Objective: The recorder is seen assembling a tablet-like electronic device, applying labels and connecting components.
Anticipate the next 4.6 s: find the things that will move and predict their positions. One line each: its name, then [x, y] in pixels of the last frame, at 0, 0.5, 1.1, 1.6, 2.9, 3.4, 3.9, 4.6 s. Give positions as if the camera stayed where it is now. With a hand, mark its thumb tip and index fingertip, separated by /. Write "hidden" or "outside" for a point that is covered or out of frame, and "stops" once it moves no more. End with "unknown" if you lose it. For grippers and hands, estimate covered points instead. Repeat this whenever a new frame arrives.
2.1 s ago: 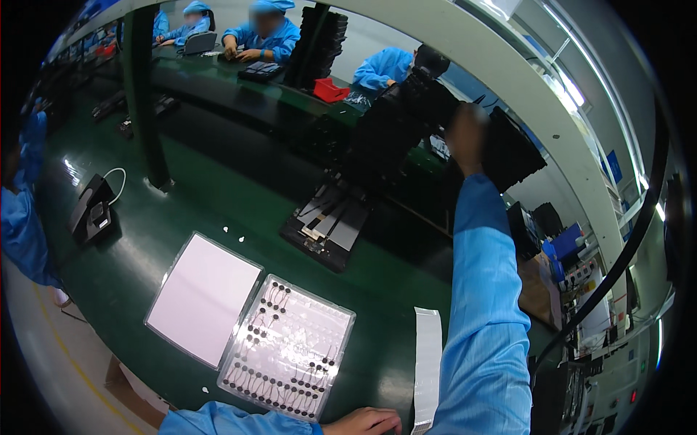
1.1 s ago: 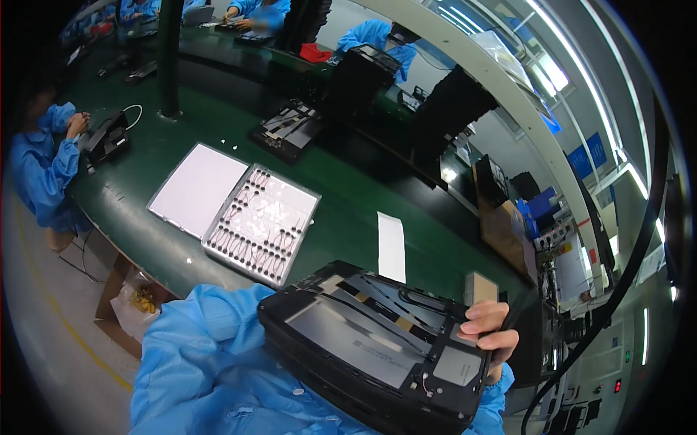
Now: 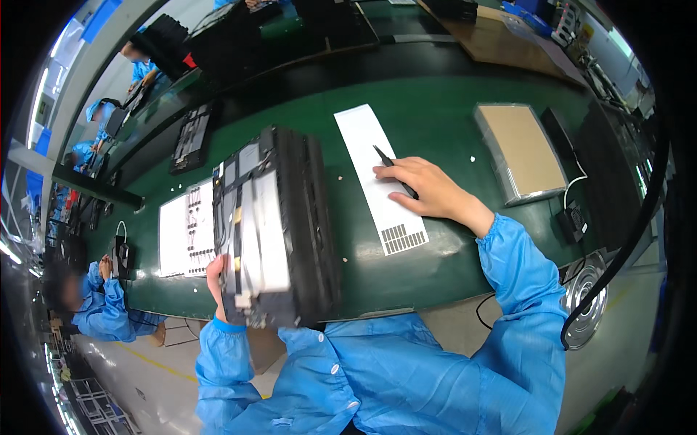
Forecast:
stack of open tablet assemblies: [272, 228] [297, 216] [302, 206] stops
black tweezers: [395, 172] [422, 164] [423, 173] [428, 190] [291, 123] [295, 110] [425, 181] [453, 169]
small gray adhesive label: hidden hidden hidden [407, 221] [270, 158] hidden hidden hidden
small gray adhesive label: hidden hidden hidden hidden hidden hidden [402, 228] [424, 192]
left hand: [216, 255]/[234, 244] [251, 229]/[257, 217] [394, 264]/[398, 233] [395, 274]/[403, 237] [272, 188]/[259, 152] [270, 187]/[271, 167] [357, 204]/[372, 189] [383, 240]/[391, 221]
right hand: [393, 194]/[381, 172] [406, 166]/[402, 164] [413, 171]/[409, 172] [416, 197]/[414, 199] [278, 124]/[287, 131] [280, 120]/[285, 119] [417, 178]/[416, 179] [447, 165]/[445, 172]

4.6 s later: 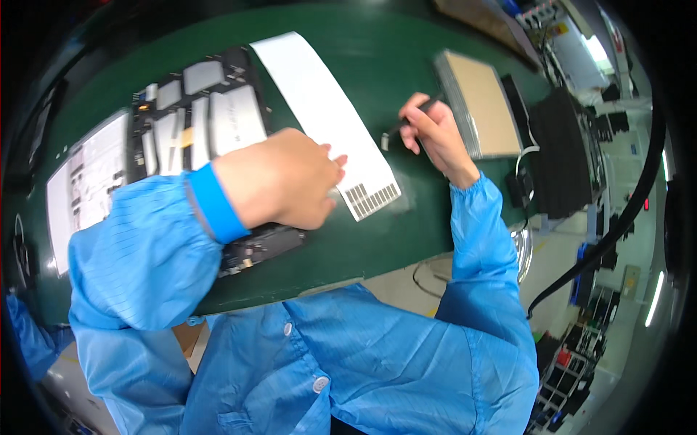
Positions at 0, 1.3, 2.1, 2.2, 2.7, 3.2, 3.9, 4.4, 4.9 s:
black tweezers: [412, 117] [267, 27] outside outside [144, 112] [91, 171] [91, 158] [76, 134] [73, 118]
small gray adhesive label: [386, 141] [225, 72] hidden hidden hidden hidden hidden hidden hidden
small round wired component: hidden hidden hidden hidden hidden hidden [86, 171] [77, 166] [74, 160]
left hand: [322, 197]/[327, 172] [208, 93]/[222, 78] [197, 93]/[216, 75] [160, 89]/[176, 70] [71, 166]/[77, 162] [63, 169]/[67, 165] [71, 168]/[75, 164] [70, 165]/[74, 160] [78, 167]/[70, 166]
right hand: [406, 113]/[399, 120] [246, 27]/[256, 42] [273, 2]/[271, 9] outside/[279, 2] [141, 123]/[129, 117] [103, 169]/[95, 178] [103, 158]/[88, 172] [80, 163]/[69, 152] [68, 155]/[69, 132]

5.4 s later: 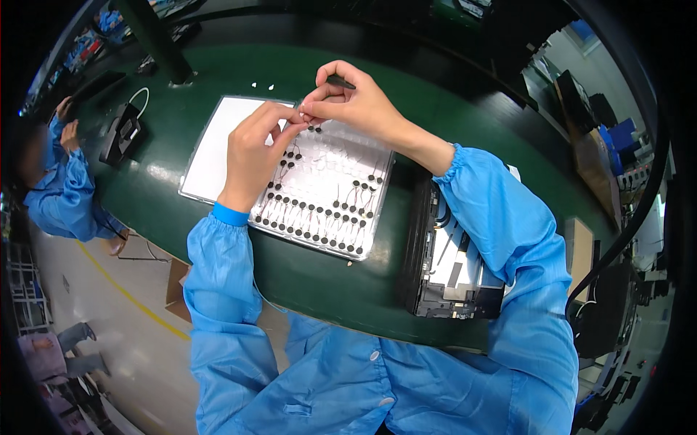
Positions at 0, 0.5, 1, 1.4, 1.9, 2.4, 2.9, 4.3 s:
black tweezers: [340, 83] [348, 83] [516, 128] [516, 176] [504, 171] [509, 174] [356, 135] [330, 136]
small round wired component: [303, 116] [307, 108] [468, 123] [492, 173] [485, 176] [486, 177] hidden hidden
left hand: [302, 126]/[297, 119] [313, 121]/[307, 112] [463, 128]/[463, 116] [498, 176]/[489, 170] [488, 188]/[482, 181] [486, 179]/[479, 173] [461, 260]/[465, 256] [459, 267]/[452, 261]
right hand: [310, 106]/[318, 86] [319, 105]/[330, 85] [485, 133]/[485, 115] [494, 180]/[507, 162] [488, 178]/[494, 156] [489, 181]/[497, 157] [361, 138]/[345, 126] [343, 138]/[319, 143]

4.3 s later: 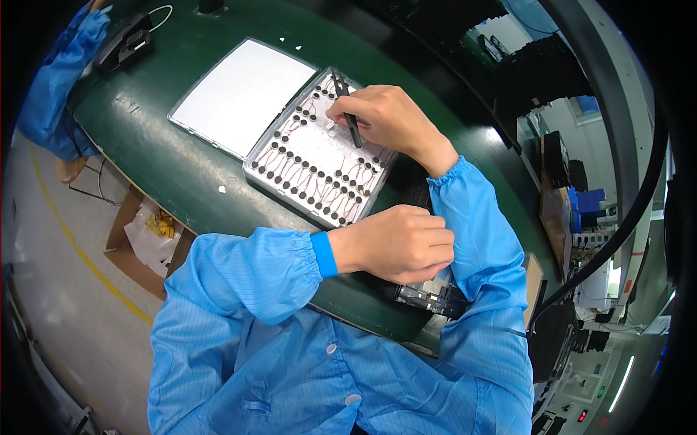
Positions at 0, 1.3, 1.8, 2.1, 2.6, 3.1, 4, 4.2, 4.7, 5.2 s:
open tablet assembly: hidden [452, 242] [452, 242] [452, 242] [452, 242] [479, 190] [410, 64] stops
black tweezers: [347, 111] [502, 233] [493, 234] [490, 233] [506, 255] [508, 263] [511, 274] [506, 269] [502, 271] [486, 278]
white backing sheet of gray labels: [466, 275] [466, 275] [466, 275] [466, 275] [466, 275] [466, 275] [466, 275] [468, 257] [468, 241] [472, 241]
left hand: [439, 263]/[435, 256] [325, 137]/[333, 125] [310, 126]/[313, 118] [310, 123]/[316, 115] [386, 197]/[402, 169] [430, 227]/[421, 156] [430, 310]/[450, 307] [440, 338]/[454, 322] [449, 312]/[457, 295] [454, 303]/[458, 291]
right hand: [356, 118]/[336, 114] [499, 234]/[486, 239] [489, 236]/[475, 241] [485, 234]/[471, 237] [497, 245]/[497, 240] [512, 209]/[528, 199] [512, 254]/[502, 249] [504, 258]/[494, 254] [500, 266]/[490, 264] [486, 274]/[480, 266]

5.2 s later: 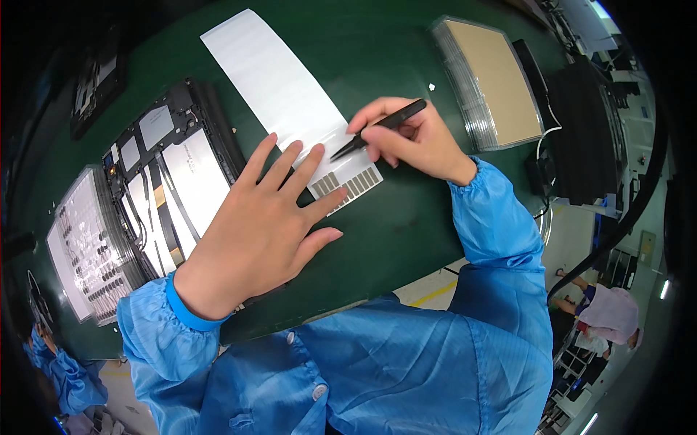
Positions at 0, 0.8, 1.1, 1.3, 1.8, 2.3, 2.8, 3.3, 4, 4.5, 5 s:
black tweezers: [379, 129] [385, 102] [280, 44] [163, 68] [156, 83] outside [394, 166] [390, 165] [208, 48] [213, 41] [115, 70]
white backing sheet of gray labels: [292, 111] [291, 108] [288, 156] [288, 156] [288, 156] [288, 156] [310, 137] [316, 130] [333, 140] stops
small gray adhesive label: [333, 179] [351, 141] [227, 96] [134, 133] [137, 146] hidden hidden hidden hidden hidden hidden
small gray adhesive label: hidden hidden hidden hidden hidden hidden [343, 224] [344, 219] [174, 113] hidden hidden
left hand: [333, 229]/[341, 192] [347, 244]/[353, 206] [309, 261]/[311, 229] [128, 191]/[120, 176] [131, 187]/[118, 162] [127, 179]/[128, 160] [345, 282]/[347, 234] [346, 271]/[343, 225] [174, 163]/[163, 136] [178, 150]/[172, 115] [190, 170]/[169, 139]
right hand: [367, 127]/[353, 120] [388, 93]/[374, 102] [284, 29]/[273, 43] [148, 72]/[161, 80] [139, 86]/[155, 90] outside [384, 167]/[384, 163] [380, 167]/[379, 163] [189, 49]/[205, 58] [191, 51]/[205, 53] [97, 91]/[98, 88]

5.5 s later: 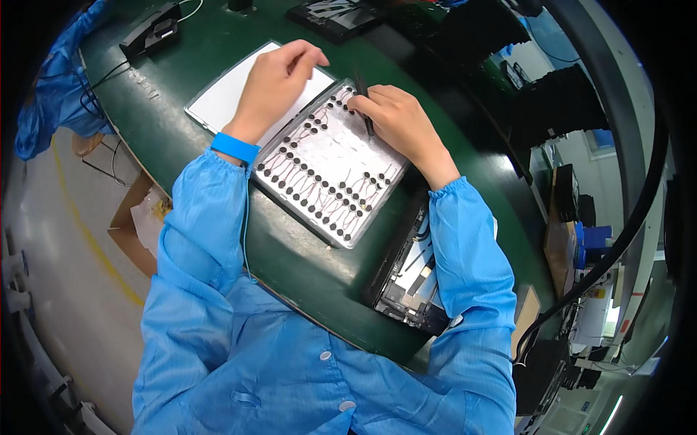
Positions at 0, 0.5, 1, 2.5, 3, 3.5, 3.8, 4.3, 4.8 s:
open tablet assembly: [417, 270] [417, 270] [417, 270] [417, 270] [417, 270] [417, 270] [417, 270] [417, 270] [473, 205]
black tweezers: [364, 105] [385, 101] [390, 92] [463, 119] [514, 234] [478, 216] [472, 213] [485, 242] hidden
small round wired component: [348, 104] [346, 99] [348, 93] [409, 111] [484, 225] [463, 216] [458, 215] hidden hidden
left hand: [315, 56]/[320, 63] [341, 105]/[345, 92] [328, 110]/[326, 104] [401, 118]/[398, 109] [482, 223]/[483, 215] [462, 225]/[458, 219] [460, 226]/[457, 217] [461, 223]/[466, 204] [448, 244]/[457, 194]
right hand: [368, 112]/[356, 106] [354, 104]/[362, 93] [357, 95]/[367, 87] [431, 116]/[438, 106] [492, 227]/[500, 220] [467, 215]/[475, 203] [457, 214]/[468, 201] [468, 239]/[483, 230] [505, 214]/[521, 210]

